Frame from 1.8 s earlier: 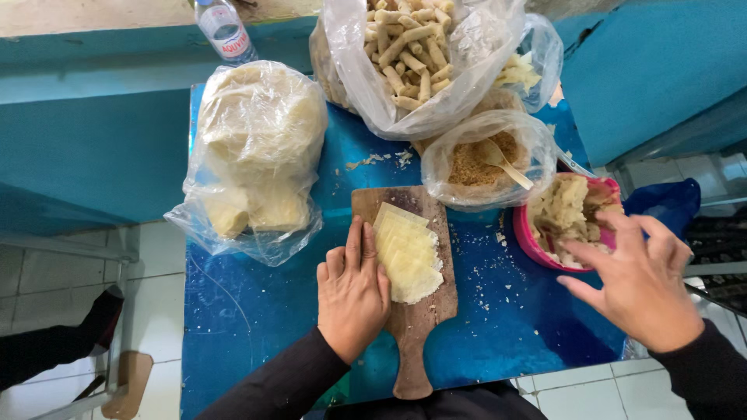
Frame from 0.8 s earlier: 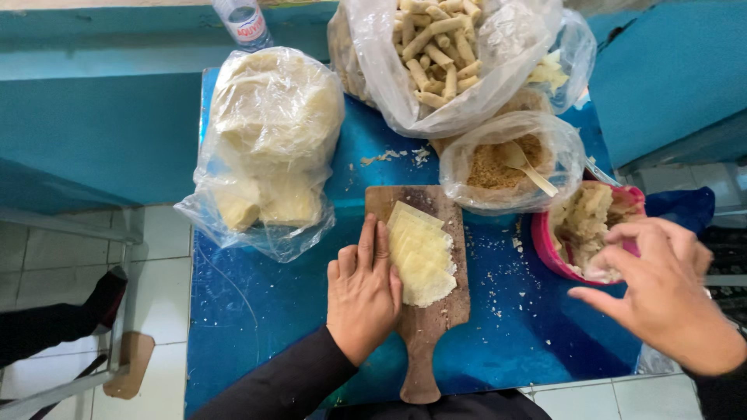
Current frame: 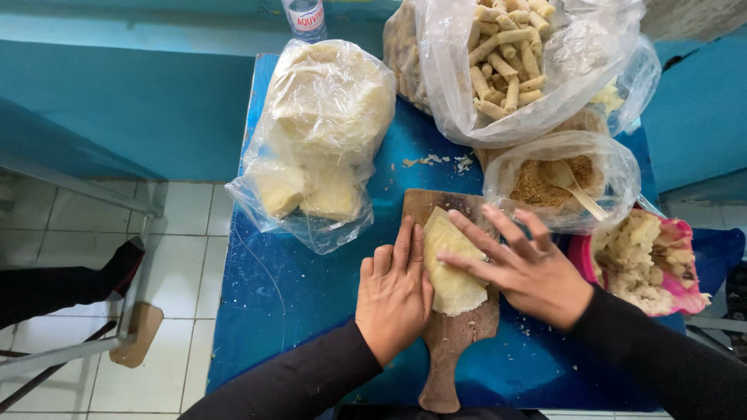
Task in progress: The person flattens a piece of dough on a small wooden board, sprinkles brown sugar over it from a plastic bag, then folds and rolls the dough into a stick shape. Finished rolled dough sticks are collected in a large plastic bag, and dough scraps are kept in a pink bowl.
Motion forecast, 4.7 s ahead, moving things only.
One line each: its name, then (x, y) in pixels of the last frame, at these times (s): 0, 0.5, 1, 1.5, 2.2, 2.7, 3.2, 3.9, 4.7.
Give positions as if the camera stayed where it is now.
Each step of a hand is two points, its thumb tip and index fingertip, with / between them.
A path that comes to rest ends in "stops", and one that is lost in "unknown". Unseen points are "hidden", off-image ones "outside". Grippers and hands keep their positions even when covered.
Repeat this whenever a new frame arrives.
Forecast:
right hand: (501, 258)/(442, 249) (489, 224)/(444, 204) (472, 229)/(434, 210) (521, 317)/(456, 308) (504, 256)/(468, 221) (486, 260)/(468, 259) (513, 269)/(457, 256) (493, 231)/(452, 209) (489, 233)/(448, 209)

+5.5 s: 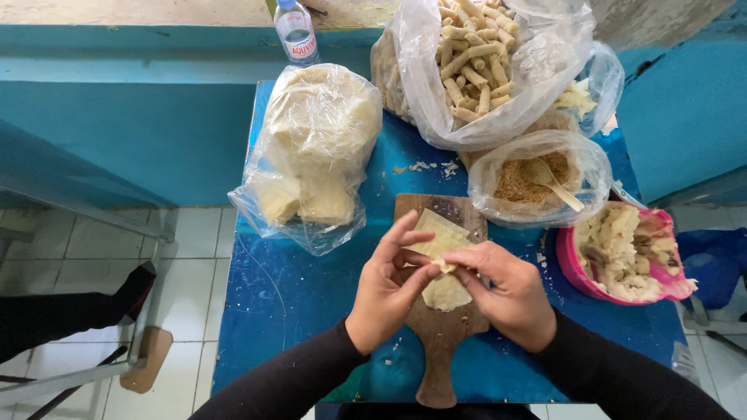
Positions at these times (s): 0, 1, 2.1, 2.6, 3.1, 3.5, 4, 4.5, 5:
small plastic spoon: (553, 186) (553, 186) (553, 186) (556, 185) (552, 175) (566, 176) (485, 279) (466, 298) (544, 179)
left hand: (433, 271)/(415, 214) (429, 273)/(430, 268) (434, 295)/(429, 286) (422, 285)/(410, 286) (427, 293)/(415, 292) (439, 291)/(430, 288) (434, 295)/(429, 276) (430, 292)/(426, 265) (434, 284)/(435, 264)
right hand: (453, 273)/(447, 253) (476, 277)/(461, 262) (451, 291)/(445, 275) (570, 207)/(585, 189) (568, 175)/(566, 170) (602, 174)/(595, 173) (530, 279)/(517, 270) (510, 335)/(487, 309) (563, 217)/(567, 198)

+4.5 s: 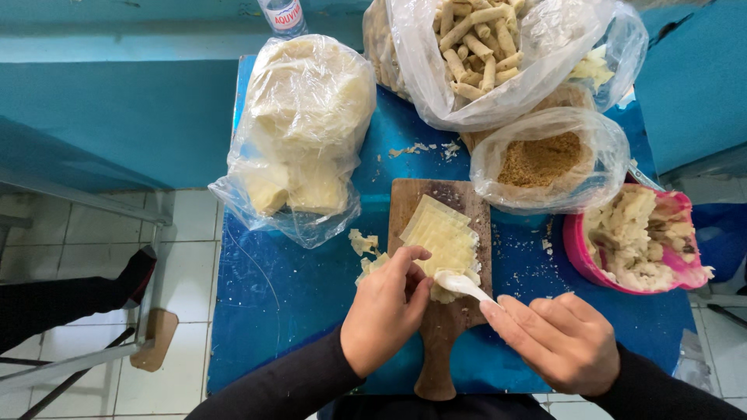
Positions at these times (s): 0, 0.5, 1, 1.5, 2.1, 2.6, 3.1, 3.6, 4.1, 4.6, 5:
small plastic spoon: (467, 287) (553, 160) (541, 179) stops
left hand: (430, 282)/(425, 254) (433, 273)/(435, 252) (418, 290)/(440, 263) (439, 287)/(438, 277) (435, 290)/(440, 277) (447, 309)/(435, 291) (434, 282)/(432, 276) (425, 284)/(435, 273) (425, 287)/(433, 274) (431, 278)/(435, 270) (419, 272)/(426, 261)
right hand: (512, 325)/(489, 300) (572, 201)/(577, 181) (471, 286)/(481, 281) (463, 284)/(465, 260) (457, 284)/(457, 268) (460, 289)/(452, 271) (452, 276)/(457, 272) (452, 274)/(450, 265) (458, 280)/(445, 265) (460, 278)/(445, 261) (451, 257)/(450, 251)

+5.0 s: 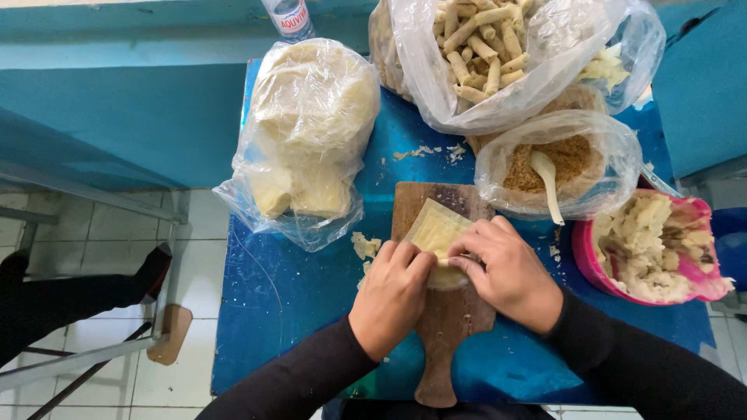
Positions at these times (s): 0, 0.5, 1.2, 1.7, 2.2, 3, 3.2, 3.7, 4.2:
small plastic spoon: (547, 182) (547, 182) (547, 182) (547, 182) (547, 182) (574, 156) (580, 154) (510, 226) (468, 265)
thin dough wrapper: (444, 260) (440, 252) (442, 239) (506, 179) hidden hidden hidden hidden hidden
left hand: (423, 276)/(431, 265) (426, 273)/(429, 264) (426, 267)/(424, 237) (371, 268)/(375, 255) (387, 272)/(388, 257) (422, 267)/(411, 263) (416, 266)/(407, 262) (380, 271)/(394, 257) (379, 271)/(387, 261)
right hand: (457, 261)/(455, 255) (468, 266)/(445, 247) (458, 239)/(448, 222) (524, 194)/(543, 188) (558, 219)/(557, 177) (603, 139)/(593, 141) (630, 134)/(614, 140) (564, 210)/(546, 210) (518, 293)/(491, 277)

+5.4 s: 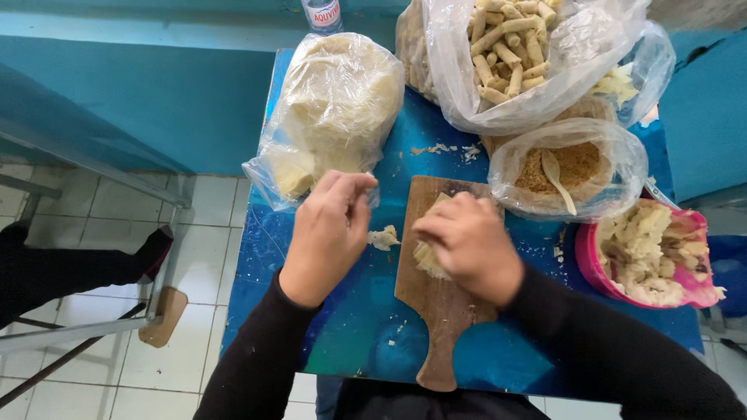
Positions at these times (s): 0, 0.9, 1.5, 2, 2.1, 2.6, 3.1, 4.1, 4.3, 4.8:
thin dough wrapper: (430, 254) (442, 256) (449, 258) (444, 259) (443, 259) (442, 257) (441, 255) (462, 257) stops
left hand: (363, 195)/(369, 183) (410, 225)/(404, 211) (440, 263)/(429, 252) (428, 266)/(419, 261) (428, 266)/(421, 262) (425, 264)/(424, 260) (439, 270)/(438, 250) (444, 272)/(455, 262) (445, 272)/(455, 263) (441, 273)/(458, 258)
right hand: (421, 239)/(418, 231) (411, 229)/(413, 221) (462, 259)/(464, 253) (465, 271)/(457, 255) (463, 272)/(458, 258) (450, 262)/(458, 257) (451, 262)/(456, 256) (485, 270)/(493, 264) (482, 271)/(490, 267) (470, 270)/(472, 253)

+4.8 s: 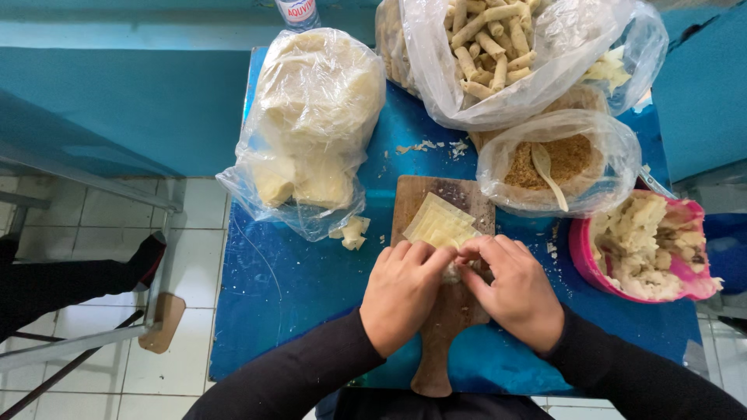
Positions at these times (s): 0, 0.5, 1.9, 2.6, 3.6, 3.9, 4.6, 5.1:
thin dough wrapper: (454, 255) (449, 255) (446, 249) (443, 249) (441, 241) (436, 241) (430, 230) (567, 132)
left hand: (433, 274)/(450, 257) (418, 279)/(441, 263) (440, 267)/(431, 260) (432, 266)/(436, 258) (419, 254)/(429, 248) (427, 253)/(426, 244) (418, 247)/(420, 224) (418, 236)/(410, 229)
right hand: (463, 269)/(464, 252) (463, 276)/(459, 263) (450, 260)/(459, 257) (469, 265)/(449, 247) (455, 247)/(448, 240) (451, 247)/(447, 237) (458, 235)/(435, 215) (570, 165)/(592, 153)

